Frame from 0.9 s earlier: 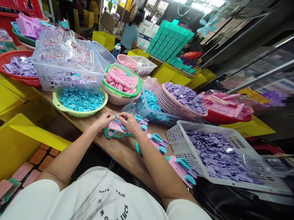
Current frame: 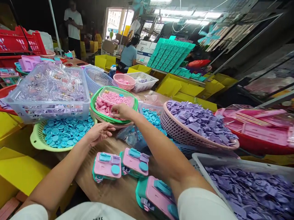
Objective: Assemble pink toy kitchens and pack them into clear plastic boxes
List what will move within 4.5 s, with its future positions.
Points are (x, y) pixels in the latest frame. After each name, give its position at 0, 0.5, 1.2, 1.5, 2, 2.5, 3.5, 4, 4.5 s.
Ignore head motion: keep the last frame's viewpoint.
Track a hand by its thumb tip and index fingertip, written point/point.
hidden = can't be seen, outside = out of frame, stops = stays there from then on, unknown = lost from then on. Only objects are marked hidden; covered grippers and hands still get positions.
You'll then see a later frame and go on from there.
pink round toy sink: hidden (107, 133) (108, 134) (111, 131) (109, 132) (105, 132) outside (157, 214) outside
left hand: (111, 123)/(113, 126) (103, 124)/(114, 126) (109, 124)/(112, 126) (118, 126)/(117, 129) (115, 127)/(114, 129) (112, 127)/(112, 130) outside outside/(160, 215) outside
right hand: (113, 115)/(112, 114) (114, 137)/(109, 138) (115, 131)/(111, 131) (119, 99)/(118, 98) (116, 98)/(115, 98) (115, 94)/(116, 94) outside outside outside

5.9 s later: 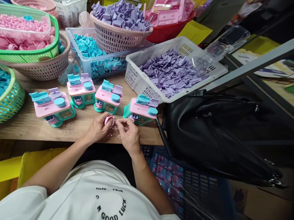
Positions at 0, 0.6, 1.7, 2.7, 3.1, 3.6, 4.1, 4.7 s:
pink round toy sink: (109, 121) (111, 123) (113, 118) (109, 121) (106, 121) (105, 121) (104, 118) (102, 120)
left hand: (113, 120)/(112, 123) (113, 121)/(113, 124) (119, 117)/(117, 120) (115, 116)/(115, 117) (112, 117)/(112, 118) (114, 119)/(108, 119) (112, 118)/(107, 119) (110, 119)/(109, 120)
right hand: (117, 123)/(116, 124) (117, 122)/(115, 124) (112, 125)/(113, 120) (139, 112)/(136, 110) (139, 112)/(136, 110) (136, 117)/(134, 113) (121, 136)/(122, 139) (113, 123)/(115, 124)

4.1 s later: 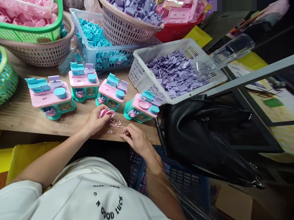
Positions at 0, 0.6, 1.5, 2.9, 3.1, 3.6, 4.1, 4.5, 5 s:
pink round toy sink: (106, 114) (104, 115) hidden (101, 105) (100, 101) (94, 108) (96, 109) (93, 114) (91, 112)
pink round toy sink: hidden (112, 116) (107, 120) (110, 89) stops
left hand: (115, 114)/(109, 114) (113, 115)/(111, 116) (111, 118)/(109, 122) (103, 102)/(104, 91) (102, 103)/(104, 93) (100, 108)/(100, 110) (101, 107)/(104, 107) (102, 114)/(101, 115) (95, 112)/(92, 117)
right hand: (121, 133)/(122, 136) (116, 119)/(117, 121) (113, 118)/(111, 122) (110, 92)/(108, 95) (109, 92)/(107, 94) (111, 122)/(112, 124) (102, 111)/(102, 111) (101, 113)/(100, 113) (99, 117)/(102, 116)

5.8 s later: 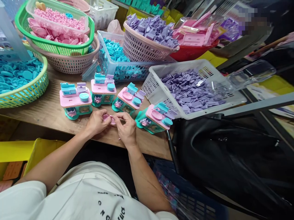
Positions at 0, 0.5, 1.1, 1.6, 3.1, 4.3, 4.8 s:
pink round toy sink: (106, 117) (103, 115) (99, 113) (99, 115) (102, 112) (109, 115) (112, 118)
pink round toy sink: (113, 120) (110, 121) (105, 103) (100, 86) (99, 84) stops
left hand: (110, 118)/(107, 121) (108, 119)/(107, 121) (110, 111)/(105, 116) (106, 110)/(104, 117) (109, 113)/(106, 113) (112, 114)/(108, 117) (117, 117)/(114, 118)
right hand: (116, 116)/(114, 119) (111, 117)/(111, 122) (109, 120)/(107, 118) (98, 90)/(101, 93) (121, 130)/(121, 130) (120, 120)/(121, 123) (115, 110)/(114, 111)

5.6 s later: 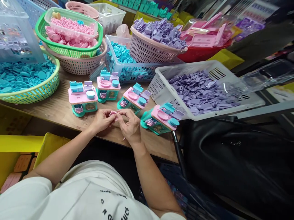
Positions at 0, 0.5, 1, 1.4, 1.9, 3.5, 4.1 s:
pink round toy sink: (113, 114) (113, 116) (107, 115) (102, 114) (80, 102) hidden hidden
left hand: (120, 115)/(115, 119) (116, 116)/(115, 122) (112, 118)/(113, 120) (104, 112)/(106, 119) (68, 90)/(75, 95) unknown
right hand: (119, 114)/(118, 116) (117, 116)/(115, 118) (114, 117)/(112, 120) (104, 122)/(100, 117) (78, 102)/(79, 103) (81, 108)/(76, 106) (86, 111)/(82, 112)

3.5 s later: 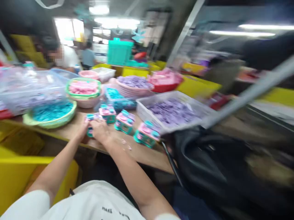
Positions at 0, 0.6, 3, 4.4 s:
clear plastic box cover: hidden hidden (100, 94) (114, 141)
right hand: (92, 128)/(89, 127) (95, 130)/(93, 131) (102, 85)/(100, 90) (116, 150)/(115, 138)

